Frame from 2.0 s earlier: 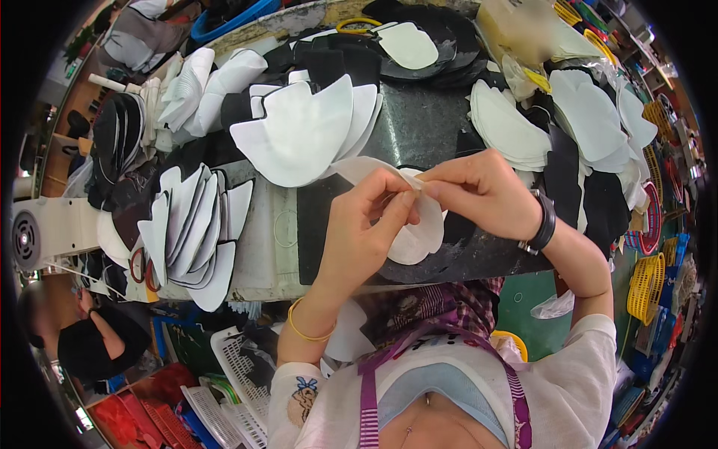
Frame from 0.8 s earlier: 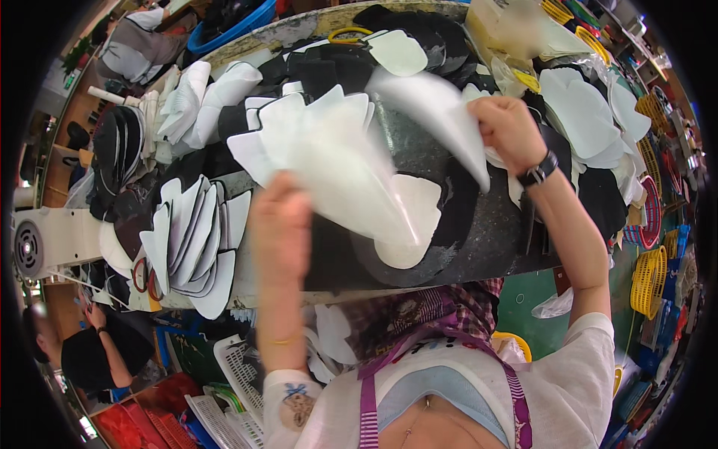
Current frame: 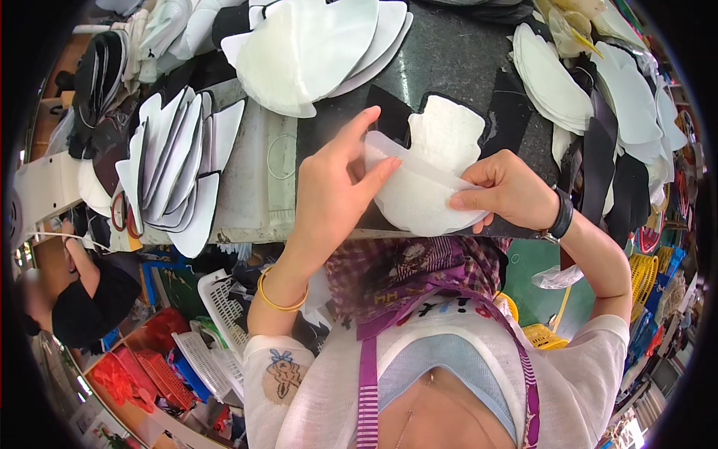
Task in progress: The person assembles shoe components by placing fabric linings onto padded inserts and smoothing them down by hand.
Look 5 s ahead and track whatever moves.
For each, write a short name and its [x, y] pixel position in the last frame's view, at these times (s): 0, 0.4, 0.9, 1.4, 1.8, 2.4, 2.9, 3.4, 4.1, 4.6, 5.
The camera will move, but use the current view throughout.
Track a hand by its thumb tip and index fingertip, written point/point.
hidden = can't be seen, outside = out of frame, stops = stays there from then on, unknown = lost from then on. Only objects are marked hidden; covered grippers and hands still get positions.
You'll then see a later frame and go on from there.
translucent crescent sheet: [420, 193] [416, 187] [417, 187] [440, 186] [465, 218] stops
white winged fabric lining: [628, 99] [628, 99] [628, 99] [628, 99] [628, 99] [493, 110] [482, 123] [497, 162] [370, 237] [448, 200] [447, 185]
translucent winged backing sheet: hidden hidden hidden hidden hidden hidden hidden [450, 205] [408, 242] [381, 266] [381, 266]
left hand: [392, 164]/[374, 115] [388, 162]/[377, 113] [403, 247]/[422, 211] [386, 241]/[418, 206] [390, 237]/[398, 228] [498, 154]/[518, 153] [471, 158]/[482, 170] [445, 279]/[459, 272] [235, 231]/[323, 168] [381, 179]/[363, 139] [377, 161]/[344, 120]
right hand: [453, 203]/[458, 210] [453, 203]/[468, 212] [453, 203]/[480, 212] [464, 200]/[485, 199] [613, 113]/[620, 100] [539, 202]/[544, 172] [505, 218]/[504, 183] [516, 55]/[515, 47] [477, 366]/[464, 301] [493, 218]/[496, 215] [494, 196]/[493, 194]

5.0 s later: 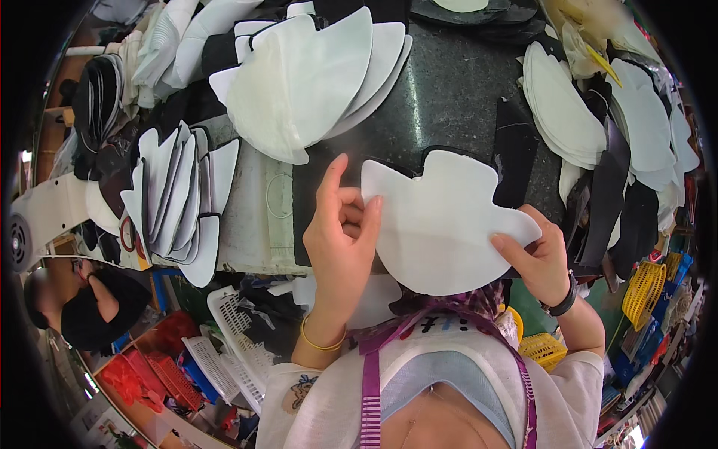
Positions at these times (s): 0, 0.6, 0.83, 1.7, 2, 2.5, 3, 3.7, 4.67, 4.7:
white winged fabric lining: [447, 227] [450, 225] [444, 222] [440, 222] [444, 223] [442, 220] [460, 183] [442, 219] stops
left hand: [376, 202]/[341, 160] [397, 226]/[407, 208] [413, 225]/[425, 200] [361, 225]/[375, 209] [383, 241]/[402, 236] [417, 275]/[406, 207] [428, 169]/[414, 145] [362, 246]/[374, 235] [379, 271]/[382, 249] [389, 279]/[393, 253]
right hand: [493, 238]/[494, 234] [494, 226]/[494, 222] [494, 225]/[493, 219] [518, 203]/[535, 186] [478, 287]/[470, 262] [479, 227]/[483, 222] [489, 205]/[475, 174] [464, 282]/[455, 264] stops

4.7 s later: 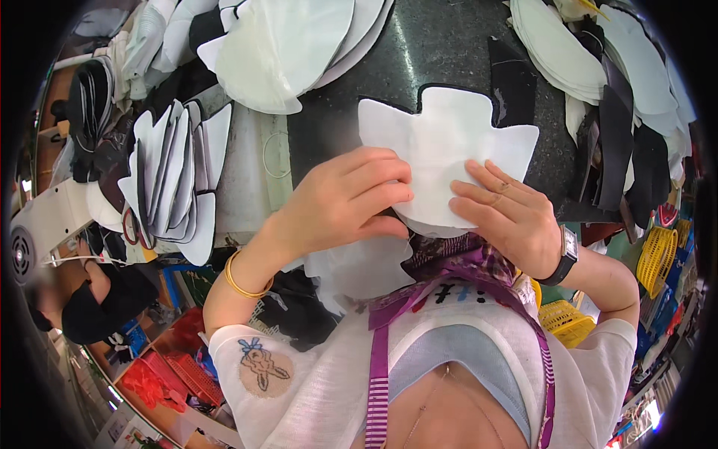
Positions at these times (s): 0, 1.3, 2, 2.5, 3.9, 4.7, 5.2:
translucent crescent sheet: [254, 62] [254, 62] [254, 62] [254, 62] [254, 62] [195, 84] [436, 203]
white winged fabric lining: [448, 161] [452, 135] [446, 162] [448, 160] hidden outside outside
black shoe upper with cream pad: hidden hidden hidden hidden outside [454, 65] [487, 110]
left hand: [398, 228]/[400, 196] [362, 167]/[367, 136] [340, 183]/[359, 169] [390, 218]/[401, 199] [91, 119]/[43, 126] [162, 110]/[169, 106] [412, 233]/[421, 228]
right hand: [478, 228]/[465, 204] [506, 135]/[493, 147] [478, 230]/[461, 203] [477, 230]/[457, 204] outside [446, 150]/[450, 134] [464, 213]/[444, 156]

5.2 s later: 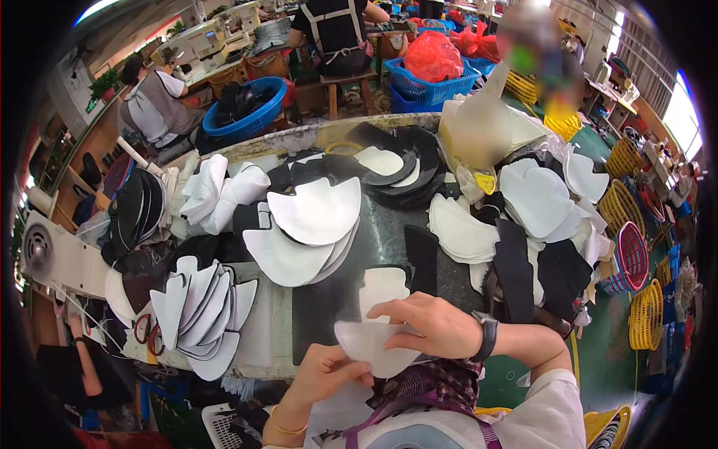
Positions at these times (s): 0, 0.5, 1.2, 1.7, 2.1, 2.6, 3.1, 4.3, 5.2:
translucent crescent sheet: [379, 346] [361, 297] [365, 288] [374, 313] [341, 302] [384, 328] [378, 329] [392, 340] [392, 340]
clear crescent backing film: hidden hidden hidden [359, 313] [350, 361] [351, 393] stops
white winged fabric lining: [536, 198] [536, 198] [536, 198] [536, 198] [536, 198] [536, 198] [536, 198] [534, 195] [390, 287]
left hand: [366, 362]/[372, 360] [379, 310]/[381, 310] [371, 304]/[371, 298] [334, 314]/[328, 312] [361, 312]/[357, 332] [357, 325]/[353, 330] [349, 374]/[350, 371] [361, 357]/[367, 349] [369, 314]/[382, 319]
right hand: [392, 346]/[375, 317] [396, 316]/[388, 306] [382, 301]/[379, 296] [396, 280]/[391, 262] [380, 326]/[363, 313] [399, 329]/[410, 323] [397, 326]/[403, 316] [510, 227]/[510, 213] [401, 341]/[390, 324]

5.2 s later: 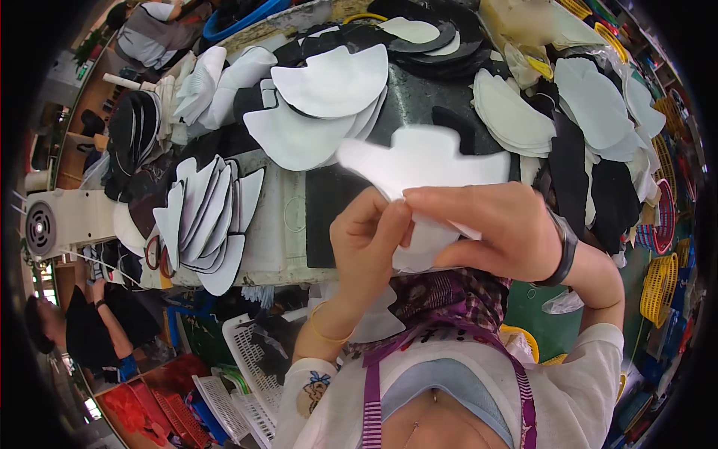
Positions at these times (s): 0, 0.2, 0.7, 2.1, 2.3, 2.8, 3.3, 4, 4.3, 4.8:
white winged fabric lining: [426, 171] [377, 174] [415, 207] [406, 214] [407, 215] [409, 214] [409, 218] [408, 213] [408, 211] [415, 207]
left hand: [397, 206]/[414, 214] [393, 193]/[397, 217] [326, 325]/[325, 321] [356, 211]/[321, 181] [358, 214]/[327, 181] [363, 221]/[363, 211] [373, 239]/[366, 219] [386, 270]/[394, 258] [427, 294]/[439, 247] [429, 292]/[436, 251]
right hand: [439, 247]/[426, 222] [421, 197]/[417, 183] [439, 133]/[430, 121] [460, 235]/[450, 221] [459, 235]/[449, 221] [456, 222]/[444, 208] [454, 224]/[443, 213] [452, 218]/[456, 204] [460, 206]/[466, 194] [476, 189]/[480, 181]

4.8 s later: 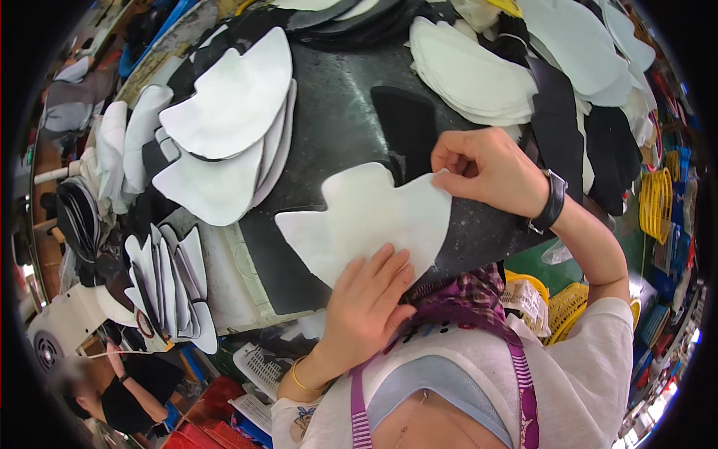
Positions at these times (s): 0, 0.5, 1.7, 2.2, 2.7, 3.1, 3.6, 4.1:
white winged fabric lining: [370, 224] [368, 227] [378, 237] [383, 230] [310, 227] [206, 134] [193, 151] [193, 151]
black shoe upper with cream pad: hidden outside outside outside outside outside outside [362, 251]
translucent crescent sheet: hidden hidden hidden hidden hidden hidden [444, 66] [459, 69]
left hand: [412, 307]/[408, 263] [390, 257]/[395, 233] [344, 228]/[333, 212] [358, 241]/[348, 220] [286, 289]/[285, 270] [219, 154]/[212, 131] outside [352, 297]/[333, 277]
right hand: [442, 183]/[445, 169] [377, 178]/[368, 159] [364, 199]/[347, 186] [367, 173]/[352, 148] [363, 22]/[338, 7] outside [467, 115]/[465, 85] [483, 105]/[483, 98]

